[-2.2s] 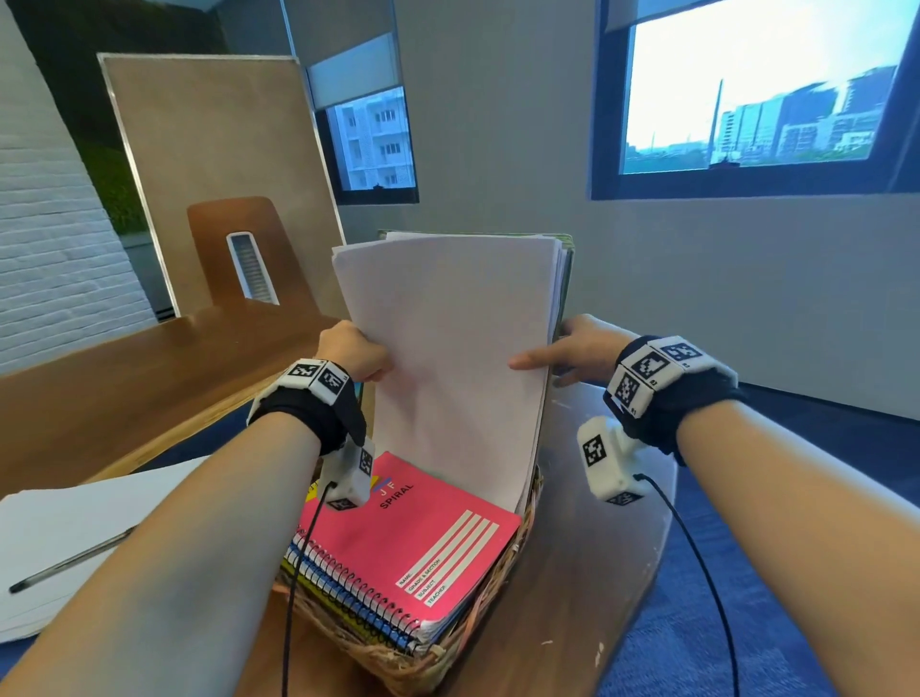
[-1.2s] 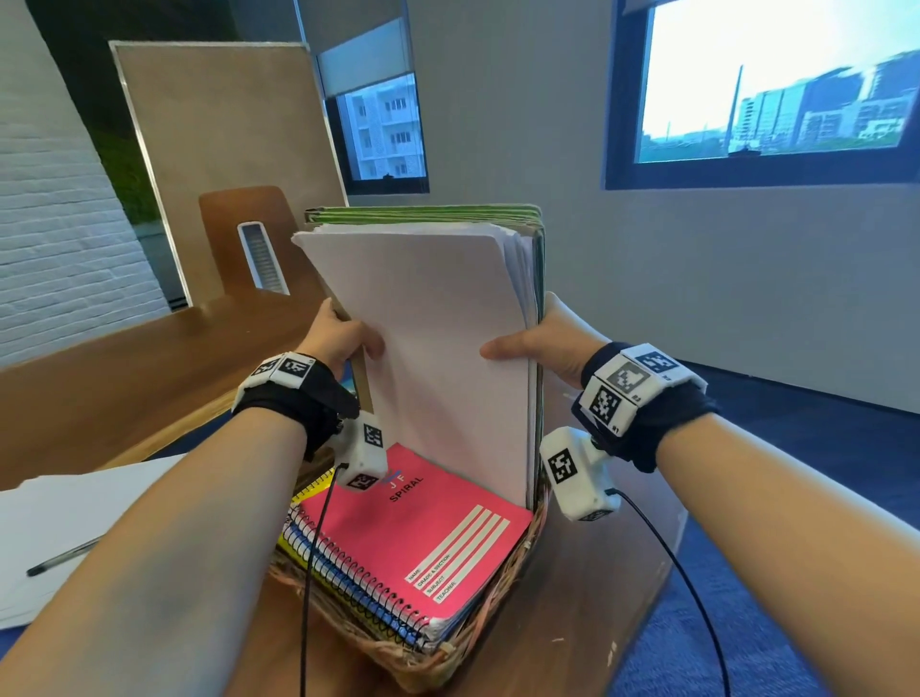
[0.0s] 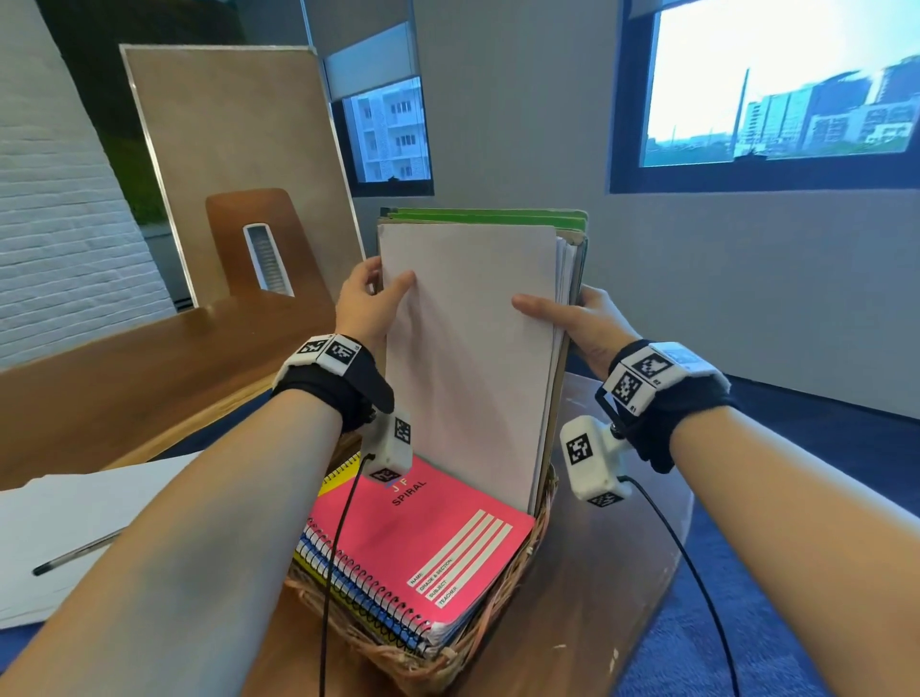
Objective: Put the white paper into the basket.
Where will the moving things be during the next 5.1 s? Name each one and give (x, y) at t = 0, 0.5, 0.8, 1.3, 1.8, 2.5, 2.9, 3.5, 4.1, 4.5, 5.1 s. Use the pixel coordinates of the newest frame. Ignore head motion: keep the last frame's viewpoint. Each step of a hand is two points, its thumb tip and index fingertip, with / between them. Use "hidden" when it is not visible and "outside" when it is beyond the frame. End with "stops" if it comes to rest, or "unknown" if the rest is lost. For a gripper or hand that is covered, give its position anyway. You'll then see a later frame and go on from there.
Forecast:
loose white paper sheets: (69, 525) (69, 525) (69, 525) (69, 525) (69, 525) outside outside outside outside hidden hidden
green and brown folders: (486, 217) (486, 218) (463, 219) stops
left hand: (407, 270)/(382, 259) (385, 286)/(364, 286) (337, 305)/(330, 301) (70, 436)/(100, 443) outside outside outside outside outside outside unknown
right hand: (514, 304)/(525, 296) (527, 262)/(539, 253) (551, 182)/(604, 124) (184, 297)/(183, 246) outside (31, 612)/(64, 595) (30, 571)/(35, 562) outside outside outside outside

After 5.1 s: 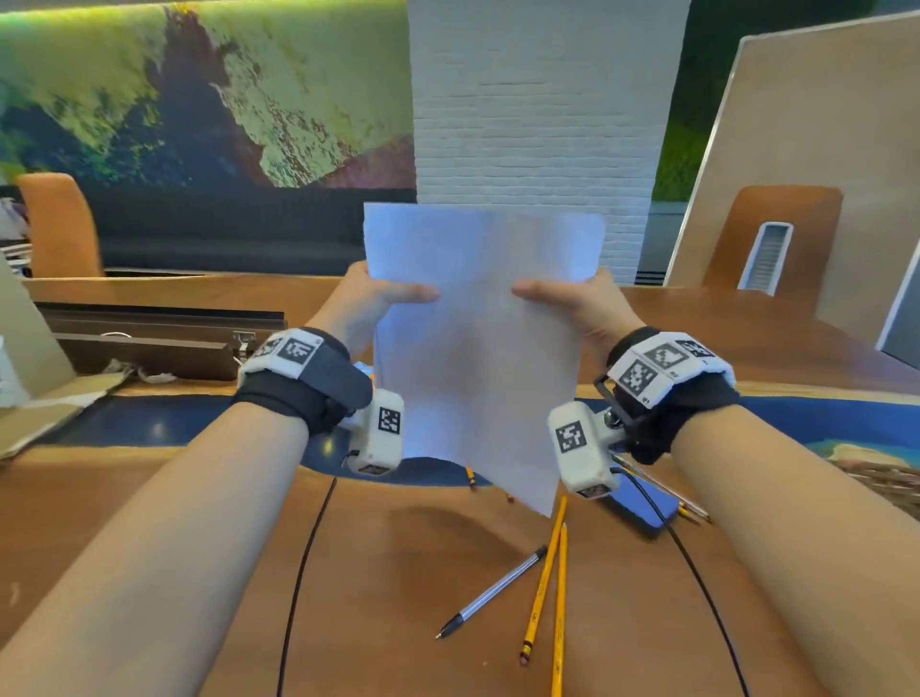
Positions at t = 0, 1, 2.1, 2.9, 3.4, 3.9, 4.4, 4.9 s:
loose white paper sheets: (479, 338) (412, 402) (774, 282) outside outside outside outside outside
left hand: (442, 297)/(438, 266) (378, 432)/(375, 387) (707, 293)/(702, 276) outside outside outside outside outside
right hand: (511, 294)/(516, 268) (461, 432)/(457, 399) (828, 345)/(846, 315) outside outside outside outside outside

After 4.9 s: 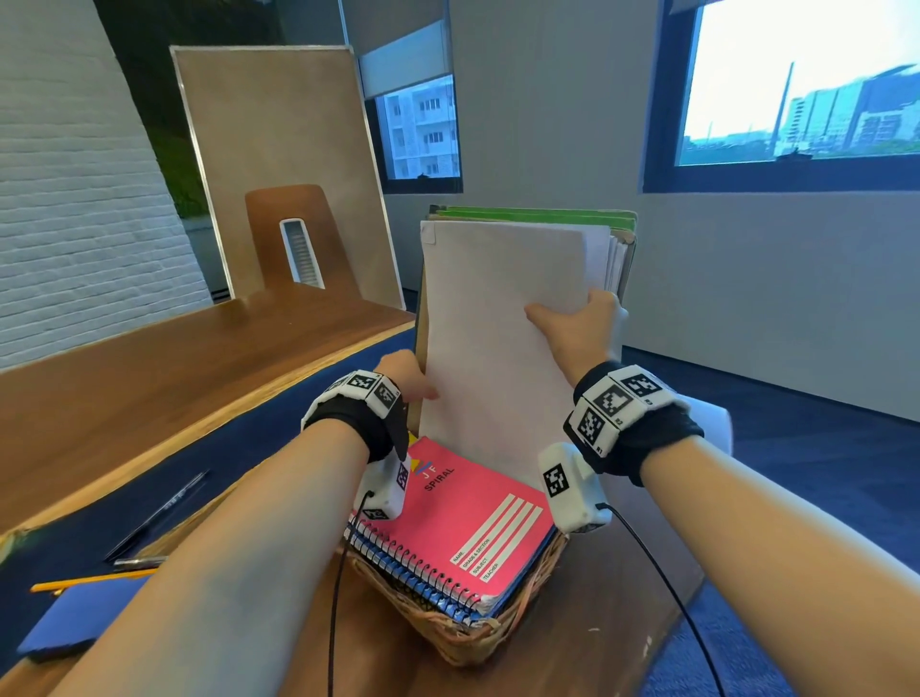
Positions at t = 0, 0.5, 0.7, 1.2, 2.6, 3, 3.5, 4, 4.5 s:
left hand: (436, 395)/(418, 375) (458, 323)/(433, 329) (448, 300)/(435, 300) (435, 280)/(427, 269) (439, 280)/(422, 281) (421, 340)/(418, 344) (551, 468)/(541, 470) (562, 497)/(547, 488) (568, 478)/(541, 473)
right hand: (531, 300)/(546, 297) (561, 275)/(622, 240) (565, 273)/(615, 241) (629, 260)/(649, 256) (626, 244)/(626, 247) (588, 217)/(624, 160) (589, 255)/(610, 262) (584, 277)/(596, 311) (576, 273)/(587, 302)

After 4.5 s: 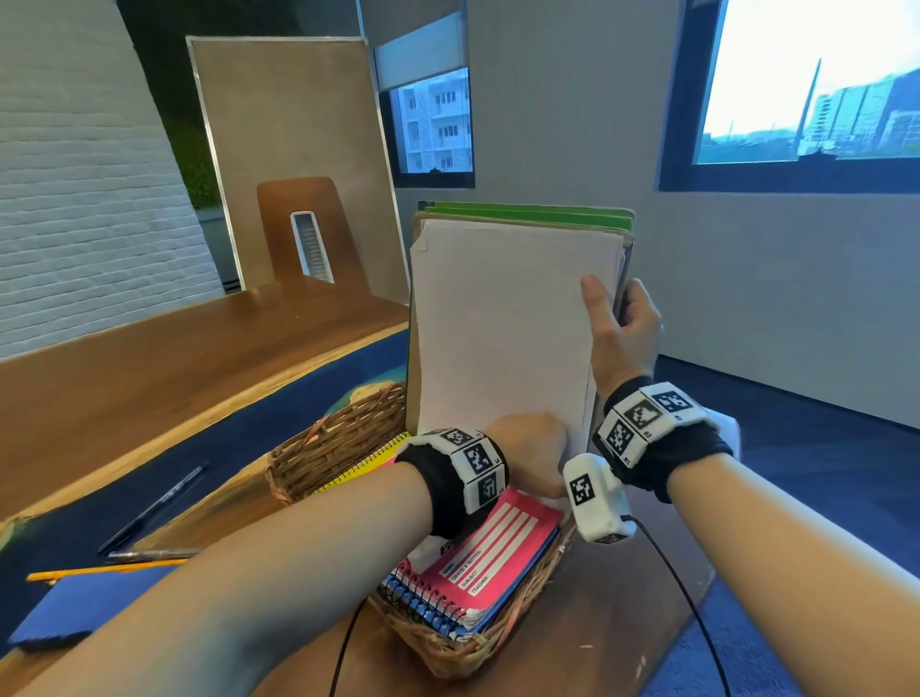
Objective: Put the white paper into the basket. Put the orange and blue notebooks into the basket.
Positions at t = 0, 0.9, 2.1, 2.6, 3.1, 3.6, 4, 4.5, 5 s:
loose white paper sheets: (506, 338) (520, 351) (534, 320) stops
left hand: (568, 485)/(541, 480) (441, 309)/(435, 322) (225, 336)/(255, 337) outside outside outside outside outside outside
right hand: (583, 275)/(593, 306) (580, 288)/(588, 289) (312, 278)/(322, 226) (42, 529)/(47, 493) (12, 625)/(52, 565) outside outside outside outside

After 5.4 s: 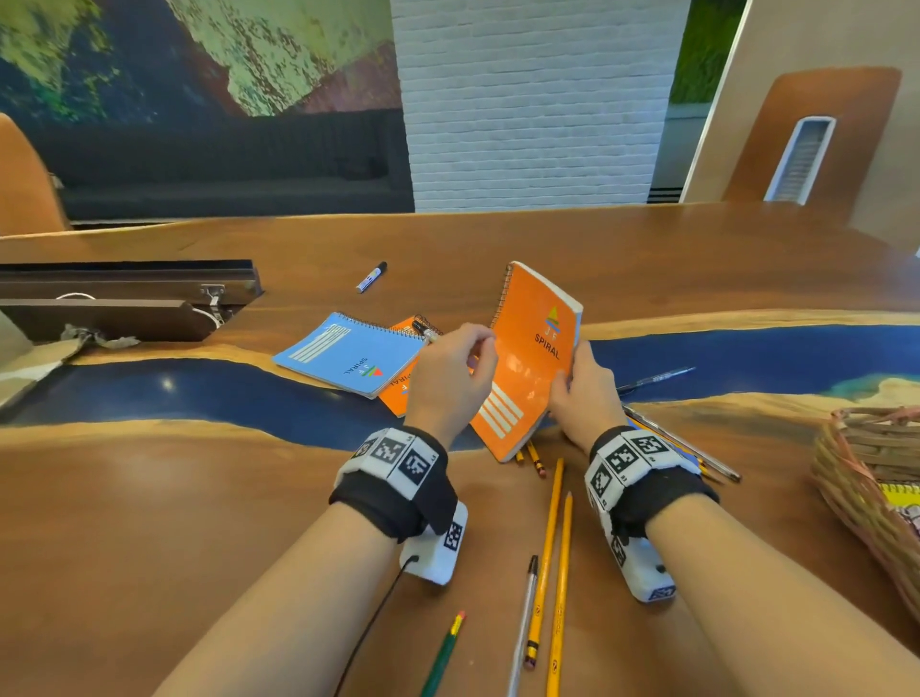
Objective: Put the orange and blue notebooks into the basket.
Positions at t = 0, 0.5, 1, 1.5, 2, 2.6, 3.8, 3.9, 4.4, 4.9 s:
orange spiral notebook: (529, 359) (520, 343) (577, 288) (766, 276) outside outside outside stops
light blue spiral notebook: (349, 354) (349, 354) (349, 354) (349, 354) (349, 354) (349, 354) (349, 354) (349, 354) (349, 354) (331, 342)
left hand: (488, 338)/(494, 337) (475, 343)/(451, 315) (509, 302)/(483, 287) (648, 245)/(639, 267) (906, 358)/(887, 340) outside (560, 358)/(568, 361) (499, 369)/(503, 372) (368, 391)/(361, 378) (365, 373)/(369, 381)
right hand: (557, 365)/(557, 352) (565, 352)/(557, 324) (657, 287)/(644, 259) (816, 269)/(914, 180) outside outside (659, 389)/(639, 386) (602, 391)/(588, 390) (436, 394)/(426, 385) (424, 390)/(417, 382)

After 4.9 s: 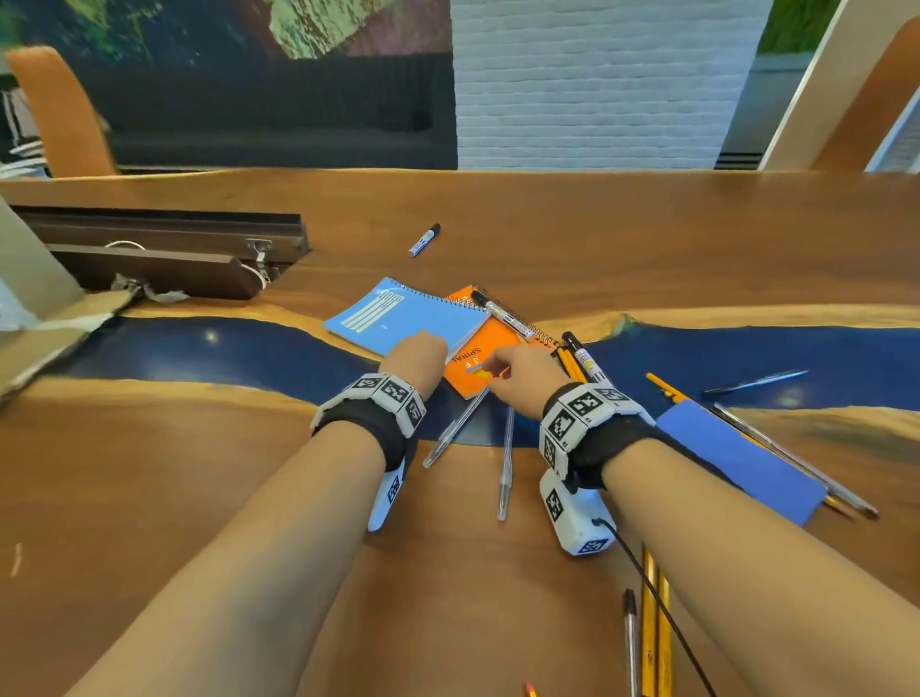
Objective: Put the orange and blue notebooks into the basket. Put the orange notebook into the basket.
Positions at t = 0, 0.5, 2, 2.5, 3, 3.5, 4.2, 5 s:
light blue spiral notebook: (405, 319) (428, 351) (793, 326) outside outside outside outside outside
left hand: (426, 349)/(428, 358) (523, 299)/(516, 312) (726, 313)/(716, 293) outside outside outside outside (515, 354)/(513, 364)
right hand: (493, 374)/(483, 363) (493, 373)/(496, 374) outside/(890, 346) outside outside outside outside (725, 404)/(702, 373)

